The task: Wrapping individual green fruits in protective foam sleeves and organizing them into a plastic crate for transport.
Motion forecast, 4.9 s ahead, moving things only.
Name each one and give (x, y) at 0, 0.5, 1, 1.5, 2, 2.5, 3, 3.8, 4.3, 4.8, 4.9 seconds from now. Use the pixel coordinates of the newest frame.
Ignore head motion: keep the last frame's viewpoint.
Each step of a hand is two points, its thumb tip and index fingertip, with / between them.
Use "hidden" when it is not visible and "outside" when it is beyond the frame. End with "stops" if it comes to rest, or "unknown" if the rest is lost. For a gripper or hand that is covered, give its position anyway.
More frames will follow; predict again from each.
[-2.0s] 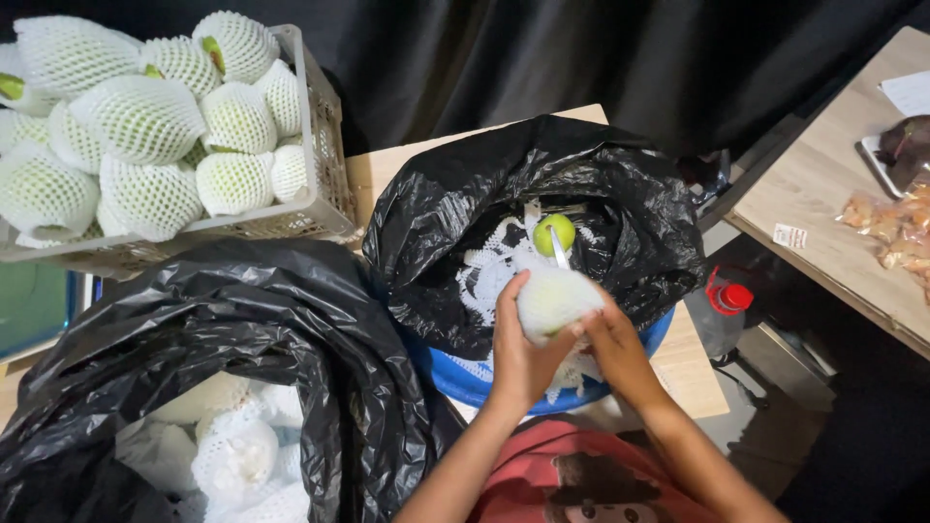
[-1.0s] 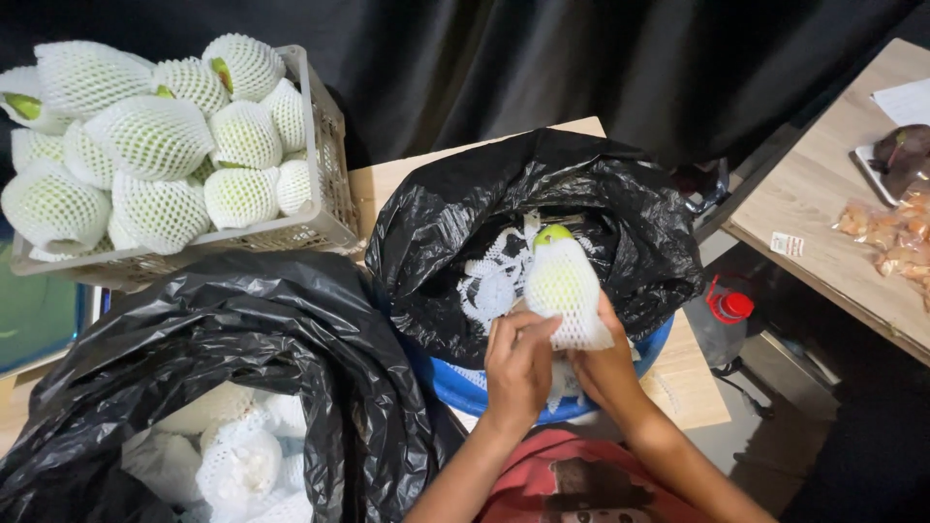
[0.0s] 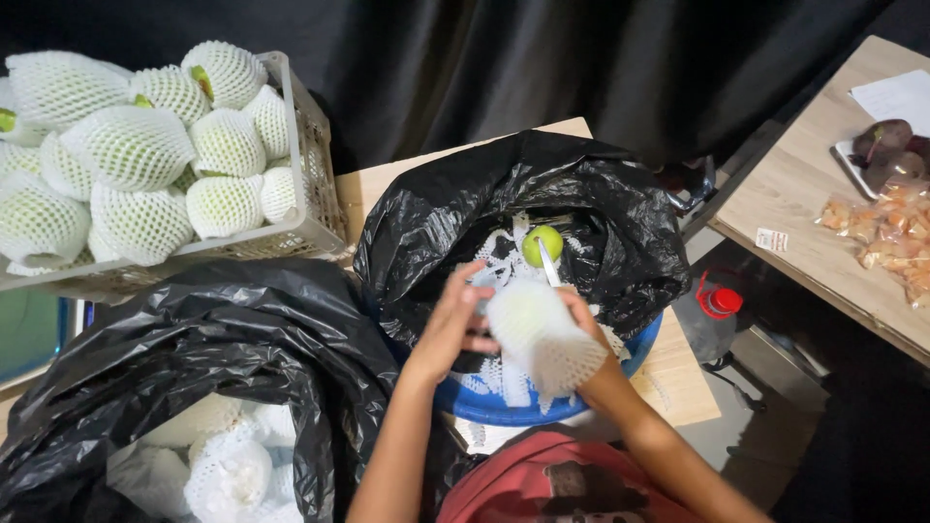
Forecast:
green fruit in white foam sleeve: (535, 327) (439, 292) (429, 297) (431, 294) (435, 294) (454, 287) (438, 251) (496, 256) stops
black-handled scissors: hidden hidden hidden hidden hidden (566, 277) (554, 308) (548, 317) (548, 325) (549, 347) (550, 348)
brown cloth: (525, 317) (530, 316) (460, 319) stops
left hand: (479, 289)/(489, 273) (386, 290)/(434, 287) (371, 298)/(419, 289) (373, 297)/(414, 289) (381, 300)/(420, 291) (403, 294)/(433, 285) (406, 257)/(414, 251) (498, 263)/(471, 235) stops
right hand: (539, 335)/(551, 290) (562, 337)/(566, 299) (552, 331)/(543, 326) (599, 304)/(603, 287) (572, 336)/(585, 315) (557, 325)/(561, 280) (580, 365)/(551, 317) (569, 373)/(539, 321) (551, 373)/(538, 341) (554, 391)/(534, 349) (553, 394)/(537, 347)

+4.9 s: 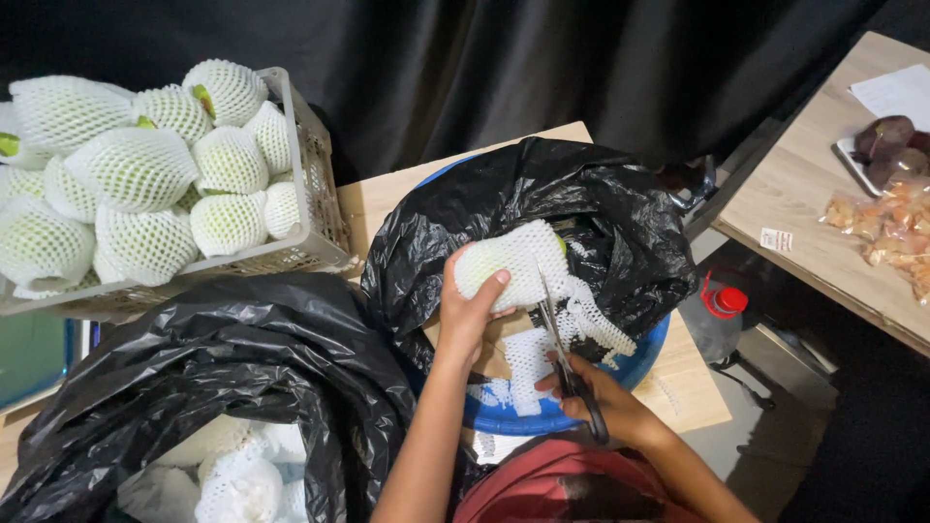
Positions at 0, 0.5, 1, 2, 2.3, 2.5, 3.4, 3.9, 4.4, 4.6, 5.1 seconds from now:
green fruit in white foam sleeve: (506, 269) (520, 283) (514, 283) (497, 279) (493, 278) (498, 286) (491, 287) (499, 296) (490, 288) (431, 231) (262, 150)
black-handled scissors: (559, 356) (567, 330) (567, 334) (557, 349) (557, 352) (557, 348) (560, 346) (558, 323) (565, 317) (566, 326) (560, 308)
left hand: (504, 276)/(478, 249) (527, 289)/(493, 254) (517, 286)/(487, 255) (496, 280)/(472, 252) (487, 276)/(468, 254) (496, 282)/(479, 260) (482, 277)/(488, 273) (491, 278)/(492, 283) (475, 271)/(481, 276) (408, 231)/(417, 228) (282, 153)/(221, 162)
right hand: (565, 403)/(546, 354) (555, 370)/(552, 334) (551, 374)/(547, 347) (536, 381)/(542, 362) (542, 394)/(542, 367) (540, 388)/(541, 357) (546, 391)/(540, 366) (540, 362)/(539, 340) (549, 348)/(552, 337) (553, 352)/(561, 341) (572, 346)/(571, 328)

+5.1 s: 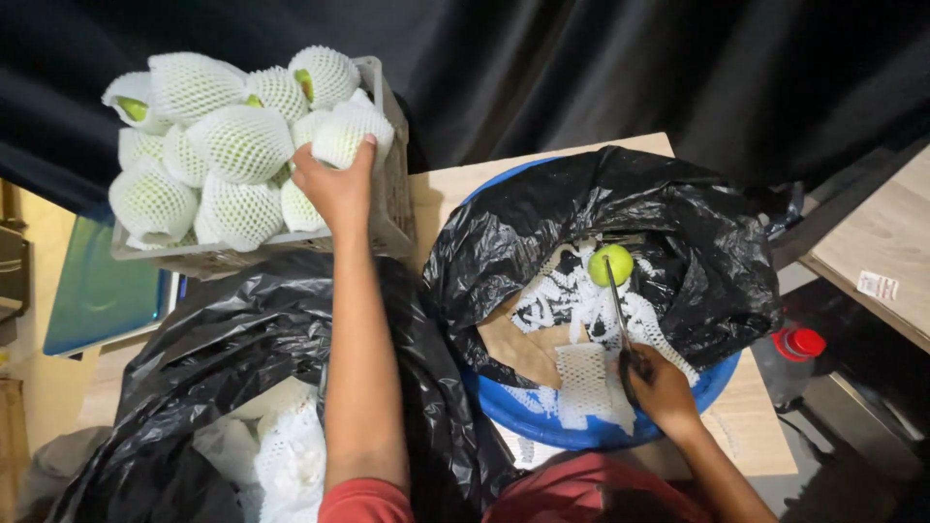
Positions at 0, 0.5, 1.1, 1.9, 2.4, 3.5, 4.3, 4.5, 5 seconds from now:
green fruit in white foam sleeve: (350, 137) (348, 158) (347, 175) (344, 187) stops
round green fruit: (610, 266) (610, 266) (610, 266) (619, 261) (596, 267) (613, 348) (635, 385) (629, 379) (661, 363)
black-handled scissors: (622, 328) (619, 345) (640, 354) (640, 354) (640, 354) hidden hidden hidden hidden
brown cloth: (519, 346) (519, 346) (544, 334) (698, 289) (713, 244) (692, 396) (655, 422) (644, 419) (630, 427)
left hand: (370, 142)/(312, 145) (380, 177)/(308, 152) (387, 188)/(300, 156) (623, 285)/(617, 243) (615, 298)/(586, 231) (628, 376)/(607, 314) (650, 409)/(641, 363) (640, 392)/(624, 356) (524, 309)/(504, 306)
right hand: (625, 367)/(626, 348) (617, 371)/(631, 350) (555, 349)/(551, 349) (657, 317)/(647, 318) (646, 265)/(642, 250) (613, 302)/(589, 295) (628, 331)/(600, 338) (643, 352)/(653, 328) (686, 324)/(619, 341)

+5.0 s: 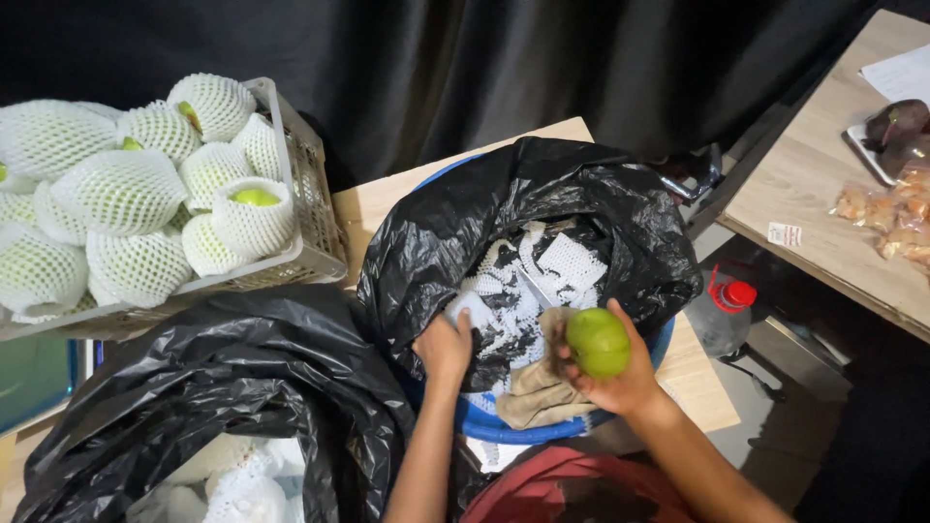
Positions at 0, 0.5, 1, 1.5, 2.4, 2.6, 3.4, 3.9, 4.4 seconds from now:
round green fruit: (597, 343) (613, 336) (638, 346) (632, 361) (558, 347) (552, 355) (584, 355) (582, 367) (610, 377)
white foam net sleeve: (468, 309) (520, 345) (545, 327) (551, 351) (557, 350) (563, 351) (575, 348) (574, 364) (559, 389)
left hand: (466, 311)/(447, 311) (491, 318)/(496, 317) (485, 306)/(489, 306) (541, 363)/(539, 358) (550, 386)/(530, 314) (566, 398)/(538, 315) (494, 327)/(499, 330) (524, 338)/(542, 334) (563, 346)/(577, 343)
right hand: (616, 301)/(557, 328) (627, 295)/(565, 297) (660, 301)/(590, 296) (658, 308)/(593, 309) (589, 355)/(571, 322) (580, 345)/(560, 325) (612, 357)/(575, 309) (624, 373)/(581, 322) (644, 372)/(591, 346)

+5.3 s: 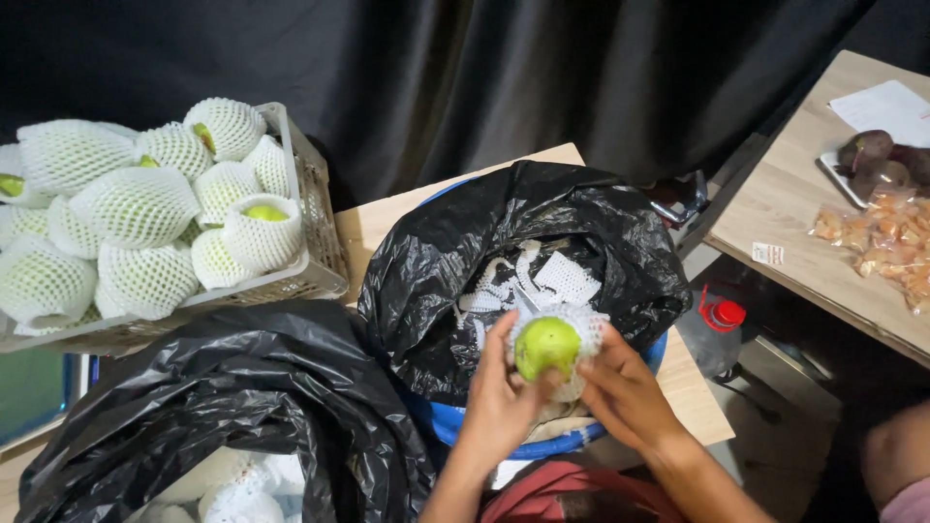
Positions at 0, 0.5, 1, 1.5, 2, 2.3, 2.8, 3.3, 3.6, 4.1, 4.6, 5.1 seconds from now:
round green fruit: (548, 350) (529, 363) (534, 361) (554, 366) (570, 356) (573, 358) (584, 362) (563, 367) (541, 354) (529, 348) (528, 350) (539, 360)
white foam net sleeve: (568, 340) (586, 359) (602, 375) (589, 368) (583, 359) (584, 357) (587, 362) (581, 361) (565, 349) (544, 346) (548, 343) (572, 364)
left hand: (551, 370)/(518, 312) (541, 397)/(529, 328) (540, 387)/(534, 321) (574, 400)/(551, 327) (560, 378)/(554, 383) (529, 360)/(535, 370) (570, 412)/(565, 400) (583, 412)/(560, 323) (561, 384)/(537, 330) (550, 361)/(521, 325) (541, 352)/(522, 331) (560, 382)/(541, 335)
right hand: (582, 362)/(573, 331) (615, 336)/(581, 335) (604, 371)/(575, 355) (593, 364)/(569, 355) (615, 351)/(557, 337) (578, 366)/(565, 366) (586, 355)/(571, 349) (571, 364)/(570, 349) (623, 314)/(610, 311) (587, 347)/(578, 345) (597, 344)/(589, 333) (619, 350)/(597, 360)

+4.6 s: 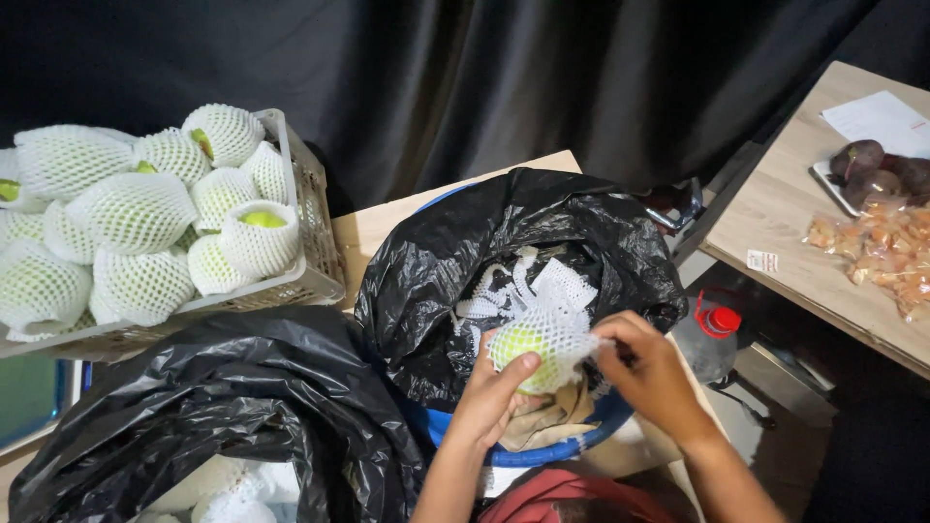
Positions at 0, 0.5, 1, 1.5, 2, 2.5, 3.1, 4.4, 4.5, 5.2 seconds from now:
round green fruit: (523, 357) (534, 367) (562, 361) (578, 355) (590, 338) (556, 341) (536, 341) (563, 342) (559, 344) (517, 335)
white foam net sleeve: (543, 350) (568, 372) (588, 361) (594, 357) (605, 345) (568, 349) (556, 349) (574, 349) (568, 347) (537, 333)
left hand: (536, 359)/(518, 338) (555, 390)/(536, 342) (596, 413)/(547, 319) (578, 395)/(540, 335) (548, 374)/(542, 361) (551, 355)/(544, 312) (519, 338)/(524, 315) (548, 352)/(541, 314) (538, 346)/(538, 316) (485, 327)/(496, 306)
right hand: (592, 351)/(584, 340) (614, 357)/(592, 367) (579, 382)/(567, 359) (583, 378)/(580, 348) (599, 395)/(608, 354) (599, 374)/(598, 345) (618, 355)/(608, 353) (578, 371)/(599, 330) (588, 359)/(592, 329) (609, 321)/(597, 305)

